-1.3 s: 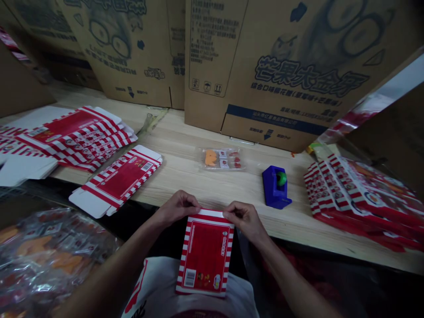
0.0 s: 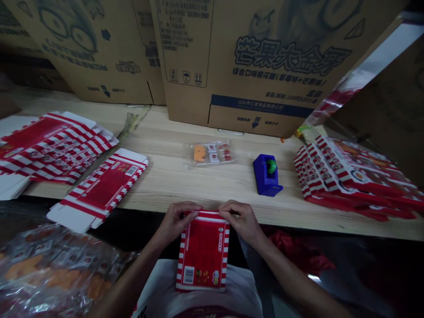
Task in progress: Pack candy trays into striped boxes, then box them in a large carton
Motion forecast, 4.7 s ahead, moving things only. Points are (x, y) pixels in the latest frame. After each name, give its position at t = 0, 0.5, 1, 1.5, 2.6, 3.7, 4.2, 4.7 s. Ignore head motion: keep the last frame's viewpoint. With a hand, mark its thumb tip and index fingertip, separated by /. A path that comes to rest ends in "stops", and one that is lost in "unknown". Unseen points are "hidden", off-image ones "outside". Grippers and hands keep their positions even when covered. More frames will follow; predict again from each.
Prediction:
red and white striped box: (203, 251) (208, 249) (205, 250) (205, 254) (205, 255) (382, 132) hidden hidden
red and white striped box: (103, 190) (103, 190) (103, 190) (103, 190) (103, 190) (103, 190) (122, 189) (147, 187)
left hand: (198, 213)/(203, 210) (200, 211)/(199, 216) (200, 212)/(198, 215) (204, 212)/(202, 217) (210, 218)/(205, 218) unknown
right hand: (218, 213)/(219, 216) (280, 188)/(280, 186) unknown

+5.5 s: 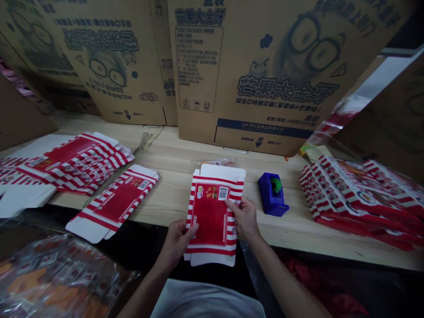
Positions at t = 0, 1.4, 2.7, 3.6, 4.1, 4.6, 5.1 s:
red and white striped box: (213, 215) (205, 253) (207, 257) (207, 256) (206, 247) (186, 244) (183, 259)
left hand: (200, 224)/(200, 230) (195, 211)/(195, 210) (199, 212)/(200, 215) (202, 219)/(205, 218) (201, 208)/(202, 206) (200, 201)/(200, 201) (206, 215)/(207, 216)
right hand: (225, 201)/(225, 196) (224, 214)/(224, 215) (226, 213)/(225, 217) (249, 217)/(248, 208) (285, 201)/(283, 203) (275, 216)/(272, 220) (209, 221)/(215, 223)

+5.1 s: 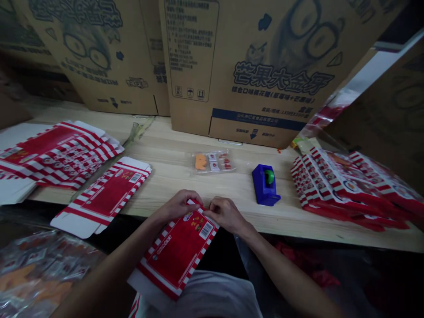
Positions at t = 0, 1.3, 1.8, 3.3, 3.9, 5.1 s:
red and white striped box: (178, 249) (180, 205) (176, 198) (191, 205) (204, 253) (201, 260)
clear-wrapped candy tray: (213, 162) (217, 165) (229, 186) hidden hidden hidden
left hand: (201, 207)/(202, 208) (181, 224)/(192, 187) (185, 210)/(180, 179) (200, 205)/(183, 177) (199, 228)/(196, 219) (193, 213)/(192, 218)
right hand: (203, 212)/(210, 214) (216, 148)/(213, 150) (227, 164)/(219, 162) (214, 200)/(226, 202) (223, 221)/(221, 224) (216, 213)/(218, 217)

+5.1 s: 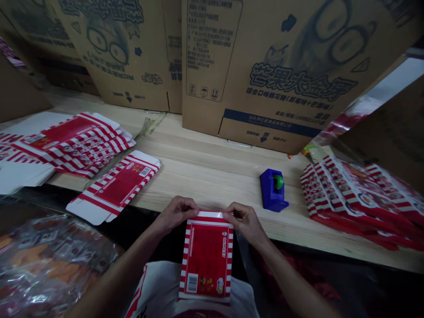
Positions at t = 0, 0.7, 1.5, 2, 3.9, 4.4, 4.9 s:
red and white striped box: (207, 258) (209, 260) (209, 253) (211, 259) (397, 160) (378, 180) (378, 180)
red and white striped box: (119, 185) (119, 185) (119, 185) (119, 185) (119, 185) (128, 182) (139, 177)
left hand: (201, 211)/(199, 216) (209, 220)/(206, 221) (211, 215)/(208, 220) (213, 217)/(211, 219) unknown
right hand: (224, 213)/(225, 218) (230, 226)/(227, 225) (288, 200)/(283, 202) unknown

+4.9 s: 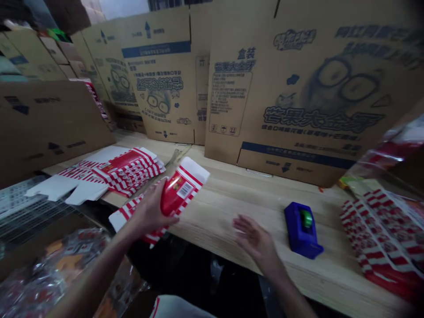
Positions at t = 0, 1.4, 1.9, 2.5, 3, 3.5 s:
red and white striped box: (166, 200) (221, 264) (220, 283) (220, 293) stops
left hand: (176, 216)/(166, 179) (212, 244)/(213, 222) (214, 230)/(211, 226) (216, 239)/(213, 246) (216, 235)/(214, 242) (218, 239)/(218, 243)
right hand: (240, 237)/(241, 220) (242, 254)/(249, 232) (244, 240)/(247, 242) (241, 251)/(240, 254) (237, 240)/(237, 251) (242, 245)/(242, 245)

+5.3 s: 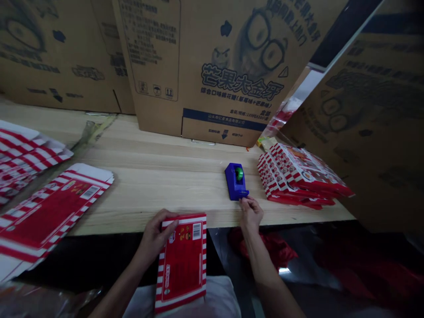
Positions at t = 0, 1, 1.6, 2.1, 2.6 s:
red and white striped box: (182, 261) (189, 262) (154, 211) (167, 207) (155, 204)
left hand: (178, 220)/(179, 219) (194, 217)/(195, 216) (107, 211)/(100, 211) (134, 224)/(122, 233) (74, 286)/(76, 292)

